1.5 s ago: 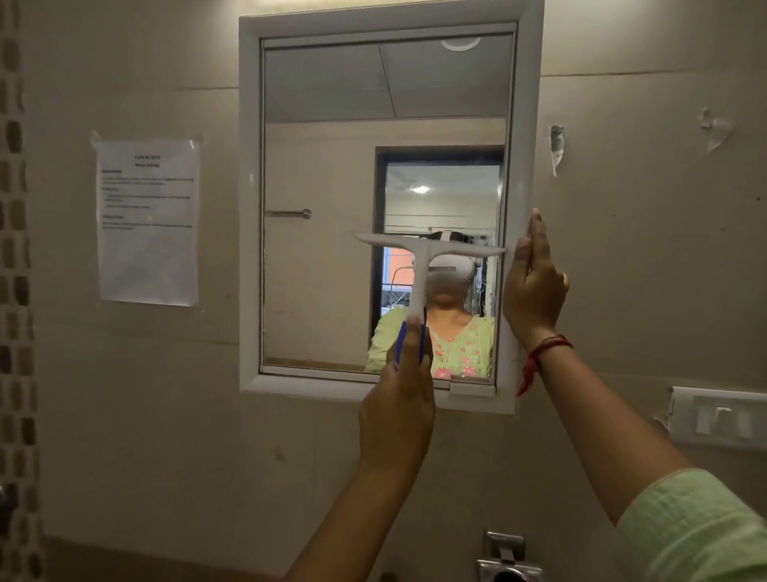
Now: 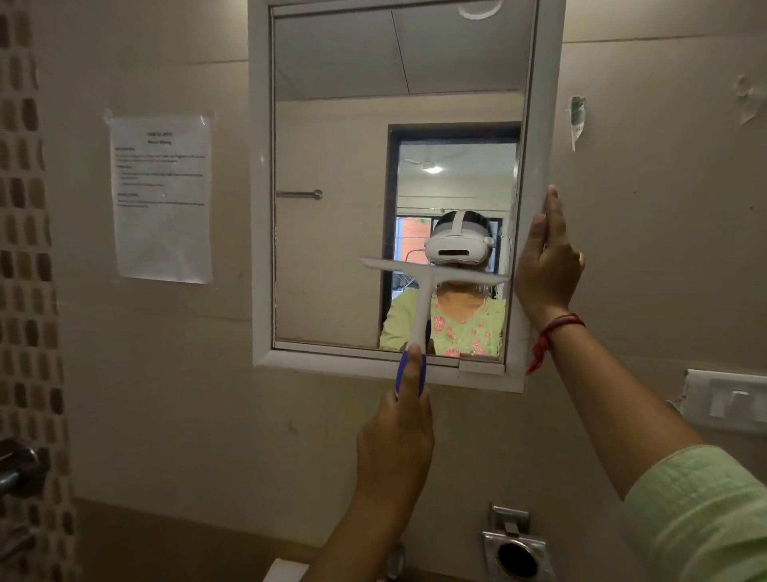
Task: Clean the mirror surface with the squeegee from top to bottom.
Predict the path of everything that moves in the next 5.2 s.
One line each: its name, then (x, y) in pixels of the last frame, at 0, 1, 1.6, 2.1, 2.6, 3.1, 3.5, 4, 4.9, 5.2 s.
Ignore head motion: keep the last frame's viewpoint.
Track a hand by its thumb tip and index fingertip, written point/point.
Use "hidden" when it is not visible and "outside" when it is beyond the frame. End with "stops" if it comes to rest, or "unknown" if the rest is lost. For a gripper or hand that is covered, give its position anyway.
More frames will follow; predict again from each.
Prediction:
white and blue squeegee: (421, 316) (427, 377) (424, 398) (379, 347) (296, 96) (300, 49) (312, 32) (321, 33) (314, 130) (316, 115)
left hand: (431, 396)/(406, 350) (447, 466)/(421, 413) (447, 497)/(423, 433) (407, 433)/(379, 381) (311, 167)/(284, 117) (309, 106)/(286, 67) (323, 90)/(300, 51) (333, 89)/(311, 56) (320, 186)/(302, 143) (324, 174)/(301, 128)

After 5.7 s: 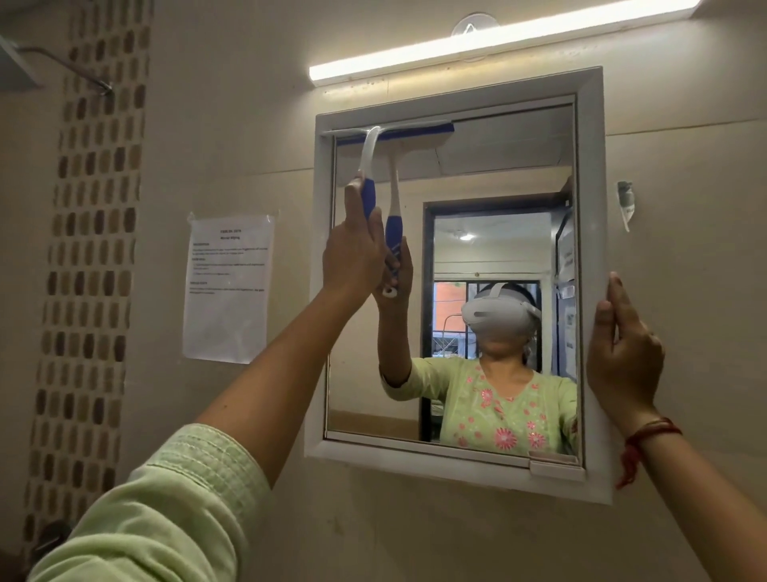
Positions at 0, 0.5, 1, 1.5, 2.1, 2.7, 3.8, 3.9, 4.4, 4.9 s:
white and blue squeegee: (366, 164) (365, 193) (358, 249) (348, 310) (340, 412) (340, 502) (393, 281) (415, 220) (437, 157) (452, 157)
left hand: (375, 208)/(356, 182) (371, 239)/(355, 205) (361, 301)/(346, 264) (354, 365)/(336, 326) (342, 482)/(326, 440) outside/(336, 543) (399, 346)/(384, 301) (416, 284)/(402, 240) (442, 206)/(425, 173) (465, 204)/(444, 172)

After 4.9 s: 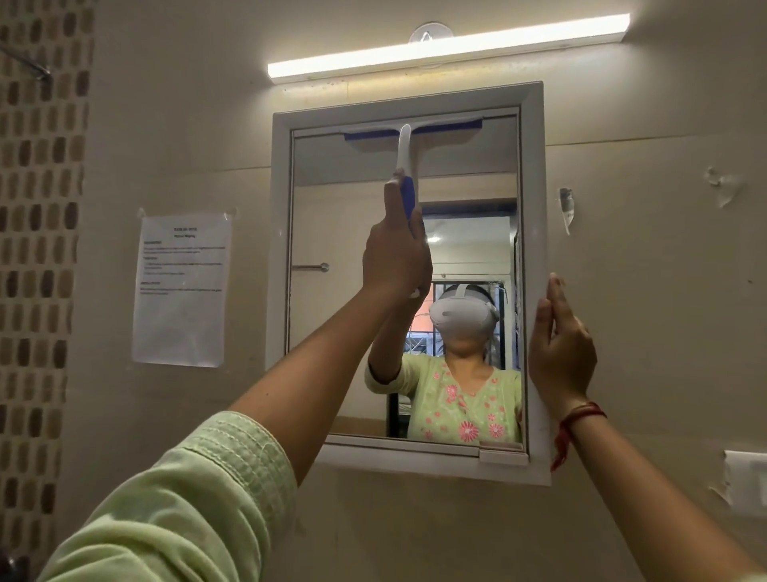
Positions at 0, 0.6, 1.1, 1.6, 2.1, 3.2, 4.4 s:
white and blue squeegee: (404, 162) (402, 183) (397, 253) (388, 340) (391, 432) (385, 376) (444, 154)
left hand: (417, 207)/(397, 176) (414, 232)/(394, 196) (411, 305)/(388, 266) (406, 404)/(384, 363) (410, 512)/(386, 462) (408, 445)/(386, 398) (462, 198)/(438, 169)

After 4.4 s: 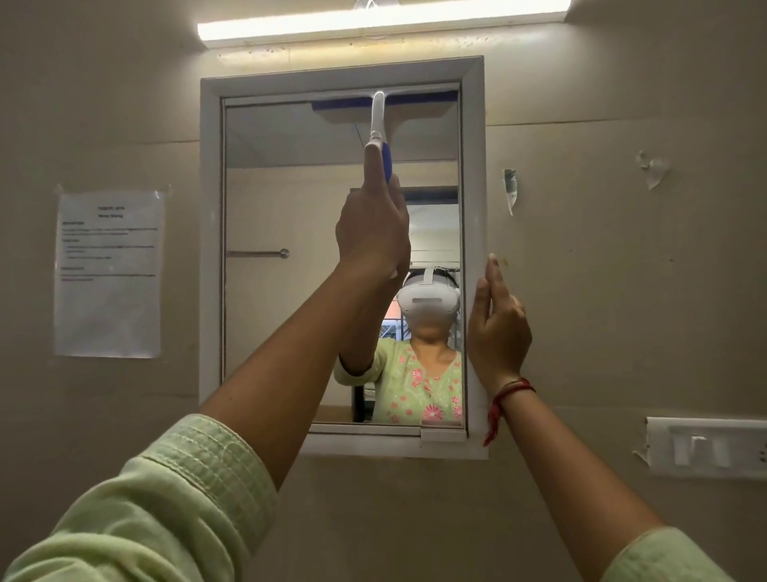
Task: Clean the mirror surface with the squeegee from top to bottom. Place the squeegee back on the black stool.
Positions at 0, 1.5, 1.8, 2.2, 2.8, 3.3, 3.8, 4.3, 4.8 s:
white and blue squeegee: (378, 127) (383, 298) (384, 346) (381, 392) (383, 467) (384, 489) (370, 484) (299, 521) outside
left hand: (397, 175)/(373, 144) (398, 368)/(374, 318) (404, 429)/(380, 380) (395, 481)/(368, 429) (396, 576)/(367, 519) outside/(379, 542) outside/(365, 531) outside/(285, 572) outside
right hand: (482, 282)/(496, 258) (483, 283)/(495, 258) (482, 284)/(496, 259) (485, 281)/(497, 257) (484, 285)/(494, 262) (485, 285)/(496, 261) (485, 284)/(494, 261) (492, 360)/(498, 336) (423, 468)/(421, 436)

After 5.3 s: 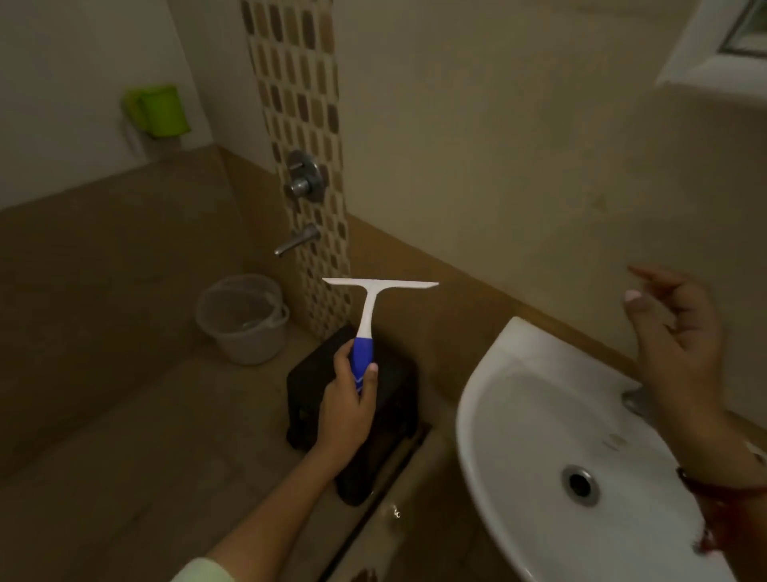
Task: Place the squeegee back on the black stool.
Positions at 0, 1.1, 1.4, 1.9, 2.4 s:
white and blue squeegee: (366, 323) (343, 360) (345, 371) (342, 377) (342, 377)
left hand: (372, 366)/(356, 340) (339, 393)/(332, 378) (337, 401)/(325, 385) (330, 414)/(310, 406) (341, 392)/(330, 375)
right hand: (627, 293)/(628, 268) (448, 340)/(452, 322) (446, 346)/(456, 330) (450, 362)/(454, 341) (443, 354)/(442, 332)

